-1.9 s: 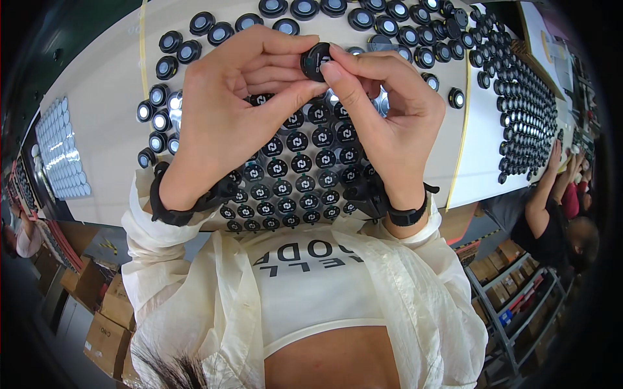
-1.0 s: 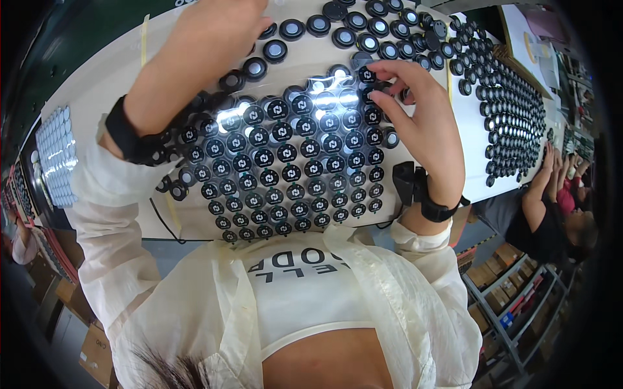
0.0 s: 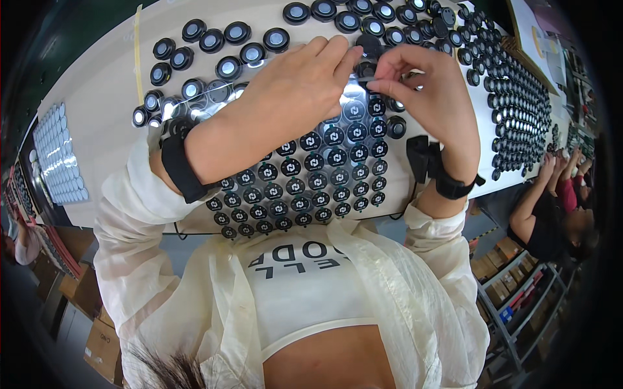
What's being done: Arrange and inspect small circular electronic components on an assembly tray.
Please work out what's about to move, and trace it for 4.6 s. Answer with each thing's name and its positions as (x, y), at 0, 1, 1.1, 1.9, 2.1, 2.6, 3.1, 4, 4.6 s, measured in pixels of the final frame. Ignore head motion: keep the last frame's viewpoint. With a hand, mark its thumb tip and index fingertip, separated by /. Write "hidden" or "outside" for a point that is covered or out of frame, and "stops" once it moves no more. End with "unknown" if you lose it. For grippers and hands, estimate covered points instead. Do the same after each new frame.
black round component: (305, 43) (314, 68) (312, 69) (313, 72) (316, 66) hidden hidden hidden hidden
round black logo sticker: (365, 70) (326, 73) (323, 74) (318, 71) (319, 67) hidden hidden hidden hidden
clear sheet of black logo stickers: (292, 159) (288, 156) (288, 156) (288, 156) (288, 156) (288, 156) (310, 142) (316, 163) (312, 154)
bunch of black round components: (477, 49) (477, 49) (477, 49) (477, 49) (477, 49) (477, 49) (499, 91) (455, 137) (424, 133)
bunch of black round components: hidden hidden hidden hidden hidden (478, 32) (478, 32) (483, 50) (463, 79)
left hand: (329, 93)/(362, 50) (307, 100)/(311, 41) (307, 99)/(311, 39) (309, 94)/(316, 41) (309, 90)/(318, 40) outside (315, 59)/(327, 22) (341, 71)/(342, 68) (357, 76)/(360, 65)
right hand: (377, 81)/(381, 70) (339, 84)/(343, 60) (336, 84)/(339, 63) (326, 83)/(330, 66) (327, 79)/(329, 66) (355, 111)/(366, 53) (487, 96)/(512, 75) (484, 38)/(482, 13) (429, 95)/(445, 51)

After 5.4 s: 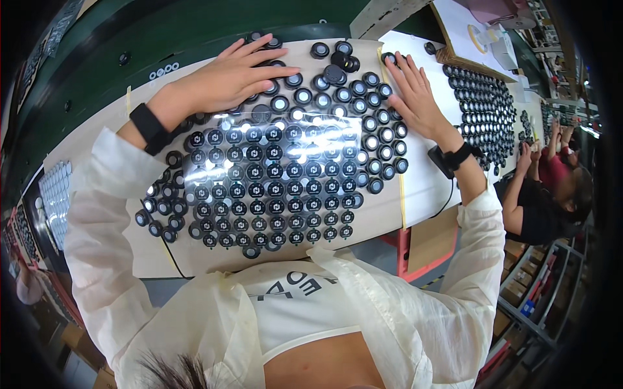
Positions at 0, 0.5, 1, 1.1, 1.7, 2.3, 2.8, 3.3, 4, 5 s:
bunch of black round components: (380, 151) (380, 163) (379, 160) (379, 160) (379, 160) (380, 158) (377, 158) (363, 155) (357, 143) hidden
bunch of black round components: (380, 97) (352, 97) (320, 82) (315, 81) (359, 93) (339, 91) (327, 72) stops
bunch of black round components: (255, 73) (213, 83) (205, 77) (202, 76) (213, 65) (213, 65) (213, 65) (231, 79) (199, 81) (199, 81)
black round component: (334, 74) (334, 74) (292, 51) (288, 50) (287, 50) (288, 44) (282, 56) hidden hidden hidden
left hand: (270, 84)/(290, 71) (233, 74)/(257, 61) (232, 72)/(252, 52) (226, 71)/(245, 49) (271, 89)/(292, 78) (287, 76)/(291, 61) (292, 62)/(295, 48) (313, 77)/(332, 59) (266, 171)/(286, 121) (299, 154)/(317, 110)
right hand: (390, 96)/(388, 61) (348, 109)/(348, 61) (292, 106)/(284, 58) (288, 107)/(281, 57) (413, 62)/(419, 39) (359, 110)/(358, 69) (379, 161)/(392, 98) (350, 177)/(359, 111) (338, 114)/(334, 88) (340, 113)/(337, 108)

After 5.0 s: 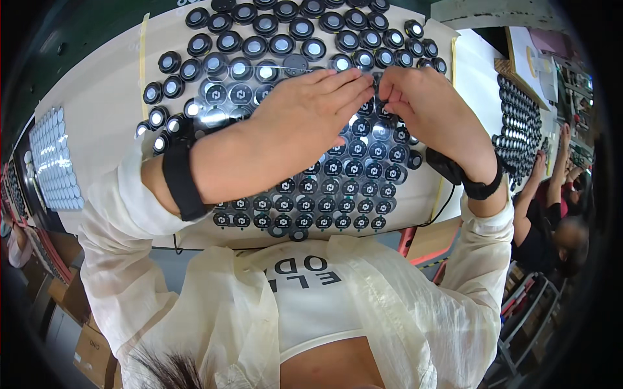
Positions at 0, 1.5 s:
left hand: (336, 138)/(371, 91) (294, 134)/(325, 73)
right hand: (393, 100)/(391, 93) (350, 130)/(345, 78)

